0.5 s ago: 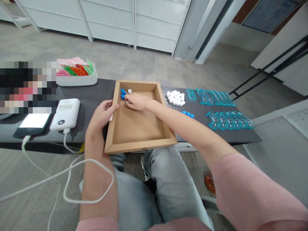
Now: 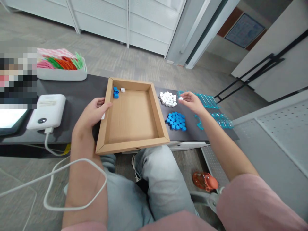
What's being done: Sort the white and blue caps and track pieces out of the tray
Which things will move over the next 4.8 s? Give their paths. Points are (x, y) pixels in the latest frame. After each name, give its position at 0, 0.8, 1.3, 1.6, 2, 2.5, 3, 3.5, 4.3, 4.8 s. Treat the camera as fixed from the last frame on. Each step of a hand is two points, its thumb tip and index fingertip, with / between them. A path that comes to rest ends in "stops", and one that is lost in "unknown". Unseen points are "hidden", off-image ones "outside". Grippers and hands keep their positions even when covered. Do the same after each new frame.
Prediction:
white cap: (181, 99) (176, 103) hidden hidden hidden hidden hidden hidden hidden hidden
white cap: (123, 90) (123, 90) (123, 90) (123, 90) (123, 90) (122, 90) (129, 92) (174, 96) (168, 97) hidden
left hand: (117, 103)/(108, 102) (115, 103)/(108, 102) (118, 102)/(110, 102) (119, 102)/(111, 103) (119, 102)/(111, 103) (111, 104)/(107, 98) (112, 104)/(107, 99) (111, 106)/(104, 102) (99, 98)/(97, 102) (97, 100)/(101, 104)
right hand: (176, 101)/(179, 98) (173, 103)/(174, 99) (162, 104)/(167, 92) (160, 101)/(162, 92) (162, 87)/(160, 85) (128, 97)/(124, 93) (127, 90)/(125, 88) (173, 93)/(175, 94) (167, 98)/(167, 100) (153, 106)/(152, 91)

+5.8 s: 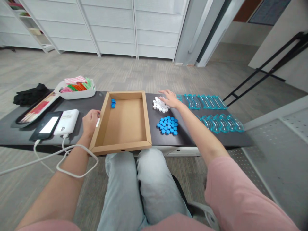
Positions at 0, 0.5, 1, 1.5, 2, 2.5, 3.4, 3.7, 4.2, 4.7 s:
blue cap: hidden hidden (115, 104) (153, 108) (180, 126) hidden hidden hidden hidden hidden
right hand: (158, 98)/(157, 92) (139, 105)/(138, 104) (116, 109)/(114, 108) (149, 108)/(152, 106) (179, 125)/(180, 124) (164, 134)/(172, 116) (149, 98)/(151, 102) (163, 114)/(163, 119) (142, 108)/(143, 108) (117, 110)/(113, 105)

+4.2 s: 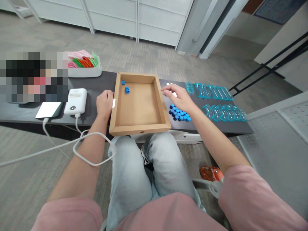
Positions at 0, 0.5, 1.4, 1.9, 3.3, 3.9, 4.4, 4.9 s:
blue cap: (127, 89) (126, 89) (188, 108) (185, 105) hidden hidden hidden hidden
blue cap: (123, 83) (123, 83) (123, 83) (123, 83) (123, 83) (123, 83) (124, 84) (128, 91)
right hand: (161, 90)/(159, 92) (126, 93)/(122, 89) (186, 107)/(190, 106) (183, 106)/(184, 105) (179, 97)/(174, 102) (153, 91)/(153, 89) (125, 85)/(124, 83) (128, 96)/(125, 95)

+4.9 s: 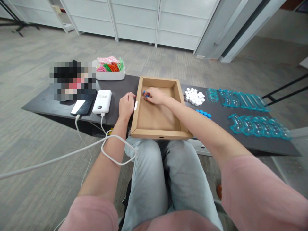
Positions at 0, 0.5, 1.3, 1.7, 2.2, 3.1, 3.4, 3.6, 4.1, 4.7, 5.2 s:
blue cap: (148, 94) (196, 92) (207, 109) (212, 116) (214, 118) (213, 119) hidden hidden hidden hidden hidden
blue cap: (146, 94) (146, 94) (146, 94) (146, 94) (146, 94) (146, 94) (145, 93) (177, 93) (212, 112) hidden hidden
left hand: (130, 93)/(136, 98) (128, 95)/(134, 98) (129, 95)/(133, 100) (128, 95)/(133, 99) (128, 95)/(134, 99) (132, 93)/(133, 101) (131, 94)/(133, 100) (136, 96)/(134, 97) (140, 96)/(135, 96) (137, 97)/(135, 95) (138, 95)/(135, 95)
right hand: (147, 99)/(144, 98) (190, 95)/(194, 90) (218, 109)/(219, 108) (210, 118)/(210, 116) (211, 118)/(209, 117) (149, 96)/(145, 91) (146, 96)/(142, 94) (174, 97)/(172, 92) (210, 116)/(205, 110) (199, 115)/(196, 107) (200, 121)/(202, 106)

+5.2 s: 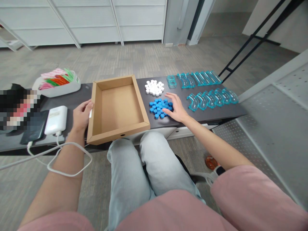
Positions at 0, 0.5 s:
right hand: (160, 109)/(161, 95) (164, 169)/(164, 168)

